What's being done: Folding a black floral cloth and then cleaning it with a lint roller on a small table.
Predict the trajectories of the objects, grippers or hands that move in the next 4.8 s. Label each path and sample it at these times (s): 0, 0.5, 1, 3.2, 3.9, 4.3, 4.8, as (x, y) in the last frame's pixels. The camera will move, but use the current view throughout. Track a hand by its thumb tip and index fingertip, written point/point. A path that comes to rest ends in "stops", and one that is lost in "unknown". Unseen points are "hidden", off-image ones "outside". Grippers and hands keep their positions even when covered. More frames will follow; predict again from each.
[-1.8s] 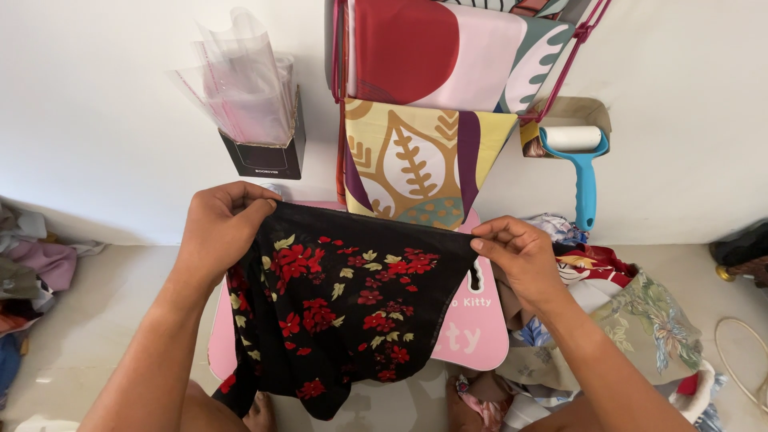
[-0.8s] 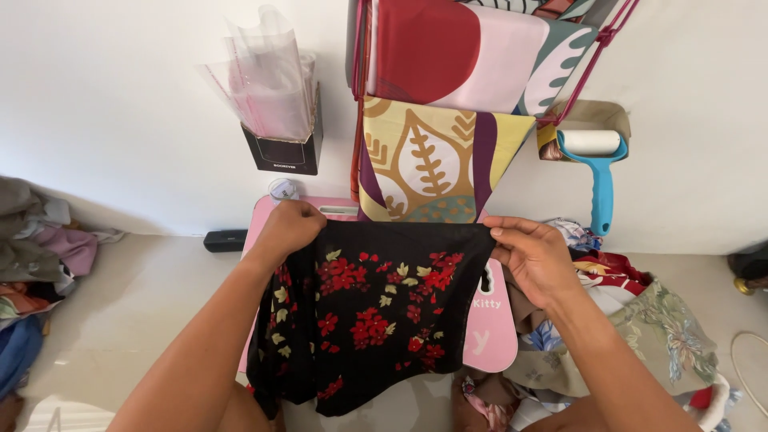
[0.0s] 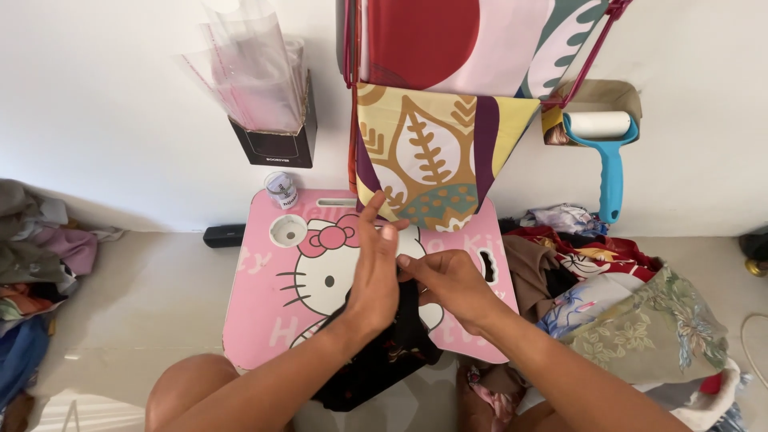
black floral cloth: (390, 354) (403, 347) (399, 354) (391, 349) (387, 353) (389, 357) (444, 332)
left hand: (387, 223)/(378, 190) (423, 254)/(415, 213) (441, 273)/(448, 259) (429, 279)/(429, 270) (430, 281)/(430, 272) (434, 298)/(435, 281) (389, 328)/(386, 326)
right hand: (405, 262)/(403, 279) (428, 263)/(426, 269) (449, 270)/(444, 280) (448, 277)/(442, 262) (441, 287)/(435, 271) (461, 283)/(455, 267) (581, 245)/(594, 218)

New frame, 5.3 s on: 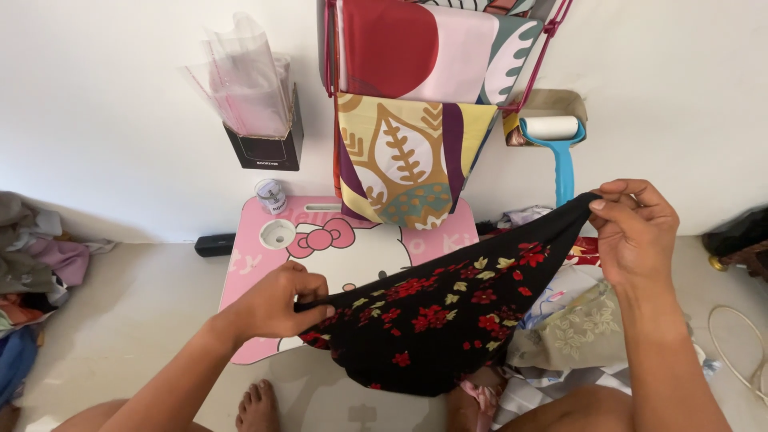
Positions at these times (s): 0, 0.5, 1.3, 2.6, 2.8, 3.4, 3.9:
black floral cloth: (438, 314) (433, 321) (354, 327) (407, 353) (404, 332) (381, 330) (361, 340)
left hand: (323, 314)/(311, 314) (300, 303)/(271, 321) (130, 246)/(136, 233) (119, 315)/(120, 320) (109, 318)/(144, 317) (120, 315)/(151, 327) (125, 324)/(99, 335)
right hand: (602, 205)/(611, 188) (614, 221)/(626, 200) (601, 257)/(594, 230) (705, 263)/(706, 245) (680, 253)/(679, 236) (665, 256)/(669, 241) (671, 272)/(672, 256)

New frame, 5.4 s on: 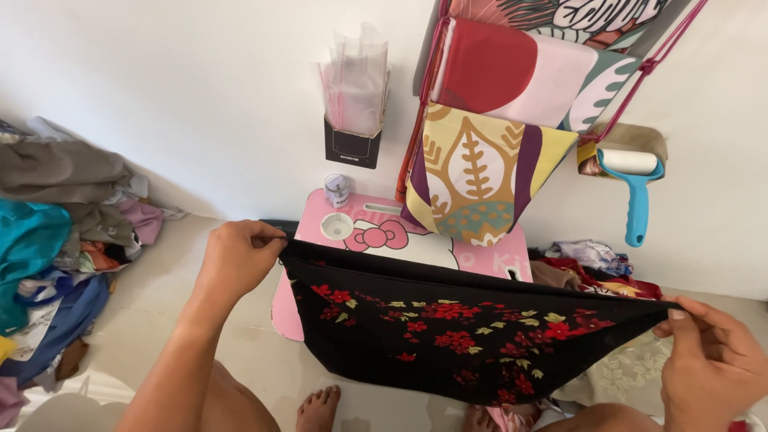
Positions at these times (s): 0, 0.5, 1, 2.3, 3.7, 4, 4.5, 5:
black floral cloth: (450, 326) (447, 329) (443, 323) (421, 312) (407, 311) (401, 303) (406, 283) (406, 284)
left hand: (275, 246)/(278, 241) (276, 254)/(272, 254) (263, 243)/(266, 239) (217, 245)/(210, 238) (298, 224)/(289, 205) (316, 246)/(309, 226) (327, 216)/(323, 200) (322, 243)/(313, 224)
right hand: (681, 317)/(689, 308) (675, 315)/(684, 305) (675, 318)/(680, 307) (715, 317)/(723, 305) (556, 255)/(563, 251) (513, 274)/(515, 270) (507, 245)/(508, 240) (510, 272)/(511, 268)

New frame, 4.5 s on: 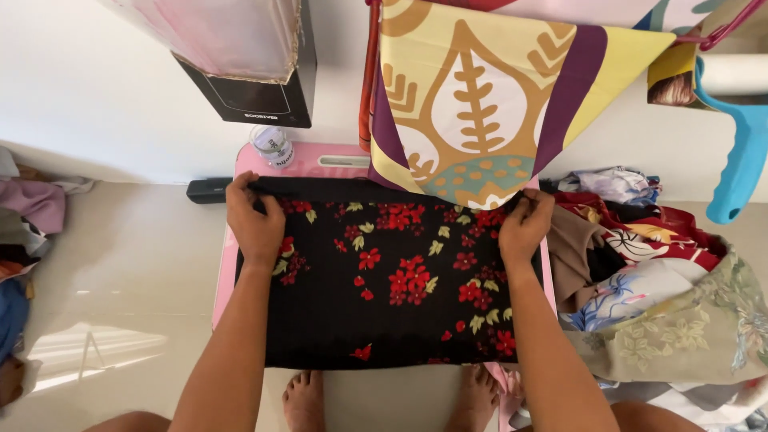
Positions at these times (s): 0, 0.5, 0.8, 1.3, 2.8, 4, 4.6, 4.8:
left hand: (261, 194)/(248, 172) (261, 235)/(239, 214) (254, 230)/(238, 202) (239, 188)/(241, 190) (237, 292)/(239, 269) (241, 282)/(241, 264) (303, 222)/(280, 192) (304, 211)/(280, 181)
right hand: (525, 199)/(528, 193) (531, 241)/(533, 237) (525, 234)/(525, 230) (540, 216)/(544, 211) (532, 287)/(535, 281) (535, 285)/(536, 278) (470, 221)/(488, 195) (469, 207)/(489, 179)

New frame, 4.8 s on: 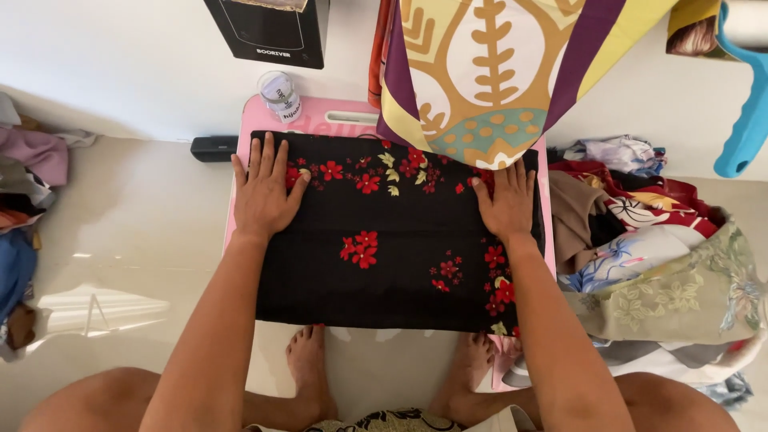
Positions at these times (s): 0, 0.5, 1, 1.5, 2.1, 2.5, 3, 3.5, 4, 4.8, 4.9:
left hand: (308, 175)/(284, 144) (222, 221)/(175, 207) (250, 318)/(245, 301) (245, 327)/(243, 334) (248, 323)/(241, 328) (239, 313)/(210, 314) (487, 317)/(494, 291) (480, 310)/(487, 290) stops
right hand: (475, 180)/(497, 153) (550, 240)/(569, 228) (507, 327)/(557, 291) (536, 327)/(529, 302) (550, 315)/(554, 312) (561, 329)/(550, 320) (540, 331)/(544, 323) (553, 327)/(546, 323) (555, 312)/(546, 320) (550, 318)/(561, 317) (553, 318)/(564, 318)

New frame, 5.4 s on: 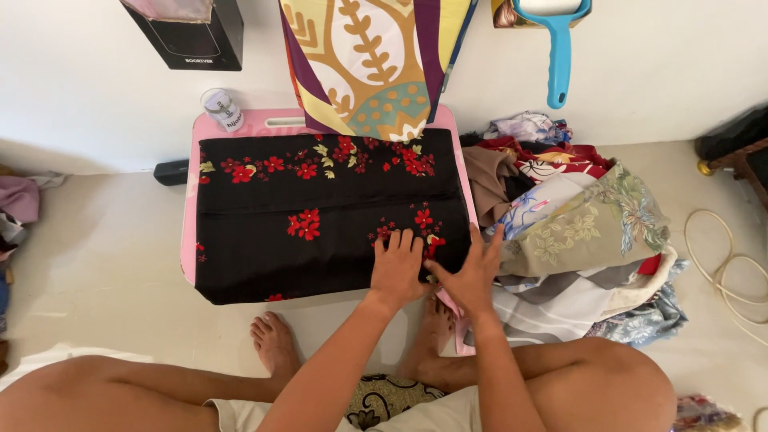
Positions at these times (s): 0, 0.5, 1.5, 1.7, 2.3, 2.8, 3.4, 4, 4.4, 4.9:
left hand: (427, 285)/(415, 245) (421, 276)/(407, 232) (216, 301)/(213, 303) (206, 307)/(198, 306) (196, 241)/(185, 226) (213, 215)/(217, 202) (206, 209)/(209, 205) (226, 186)/(221, 170) (285, 170)/(268, 145) (285, 177)/(269, 151)
right hand: (433, 260)/(475, 223) (461, 254)/(498, 245) (473, 266)/(484, 251) (478, 266)/(485, 258) (456, 224)/(464, 213) (444, 199)/(438, 190) (452, 191)/(447, 189) (423, 181)/(414, 167) (349, 171)/(352, 146) (401, 170)/(417, 148)

